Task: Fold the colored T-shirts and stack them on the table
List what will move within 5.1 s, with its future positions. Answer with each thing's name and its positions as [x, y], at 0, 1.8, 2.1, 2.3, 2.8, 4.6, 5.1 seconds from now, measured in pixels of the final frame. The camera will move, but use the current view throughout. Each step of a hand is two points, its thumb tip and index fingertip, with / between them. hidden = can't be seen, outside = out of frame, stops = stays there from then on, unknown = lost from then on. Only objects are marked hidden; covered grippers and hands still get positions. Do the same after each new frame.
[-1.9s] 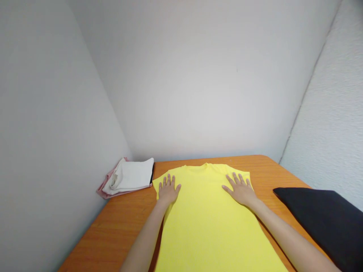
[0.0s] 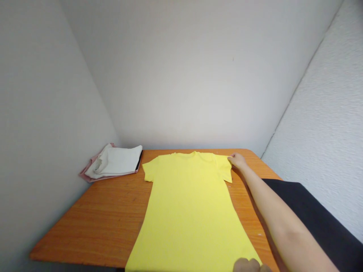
yellow T-shirt: [192, 208] [175, 218] [178, 214] [176, 213] [167, 208] [181, 193] [181, 198]
right hand: [230, 159]/[230, 160] [149, 153]/[151, 154] [166, 157]/[167, 154] [172, 167]/[175, 159] [158, 175]/[164, 162] [148, 193]/[156, 178] [149, 213]/[152, 200]

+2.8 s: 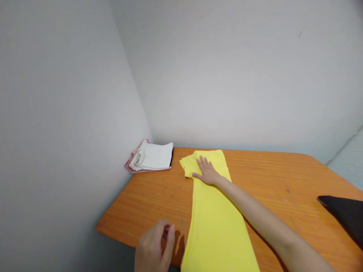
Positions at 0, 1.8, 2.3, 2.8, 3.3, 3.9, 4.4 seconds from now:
yellow T-shirt: [216, 213] [217, 197] [218, 202] [217, 209] [217, 211] [218, 216] [219, 229]
left hand: [173, 222]/[172, 224] [204, 156]/[202, 156] [208, 170]/[208, 164] [208, 180]/[207, 170] [198, 182]/[200, 183] [200, 183]/[202, 184] [195, 192]/[200, 181]
right hand: [193, 174]/[198, 161] [187, 192]/[192, 177] [191, 214]/[191, 200] [197, 160]/[195, 157] [199, 155]/[199, 156] [197, 161]/[194, 156] [198, 166]/[196, 156]

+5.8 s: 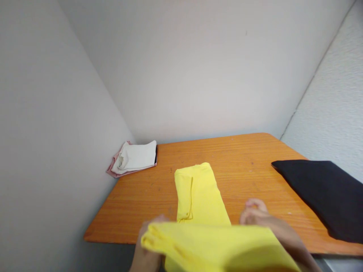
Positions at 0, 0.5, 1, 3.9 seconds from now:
yellow T-shirt: [203, 219] [200, 205] [209, 203] [312, 172]
white T-shirt: [137, 157] [137, 157] [137, 157] [187, 220]
left hand: [167, 207]/[171, 212] [177, 179]/[175, 189] [201, 174]/[195, 174] [154, 215]/[162, 219]
right hand: [241, 206]/[241, 219] [221, 204]/[230, 210] [242, 203]/[243, 205] [231, 215]/[228, 208]

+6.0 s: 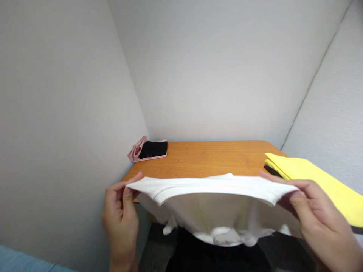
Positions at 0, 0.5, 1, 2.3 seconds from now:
white T-shirt: [214, 204] [215, 192] [216, 183] [213, 181]

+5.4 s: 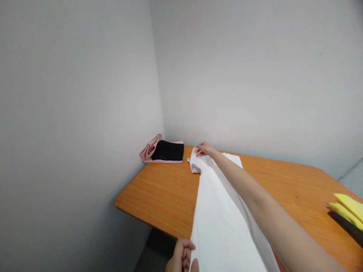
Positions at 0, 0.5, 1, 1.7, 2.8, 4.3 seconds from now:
white T-shirt: [224, 215] [226, 214] [227, 213] [215, 199] [222, 203] [240, 232]
right hand: [196, 145]/[197, 147] [224, 168]/[225, 162] [212, 172]/[216, 162] [208, 176]/[215, 162] [226, 164]/[229, 163] outside/[289, 249]

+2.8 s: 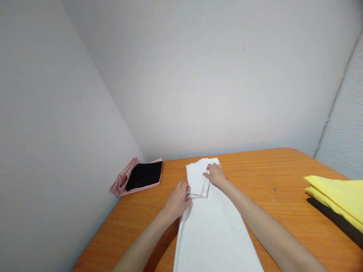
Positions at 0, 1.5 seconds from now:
white T-shirt: [211, 219] [214, 268]
left hand: [188, 200]/[190, 192] outside
right hand: [205, 172]/[208, 170] outside

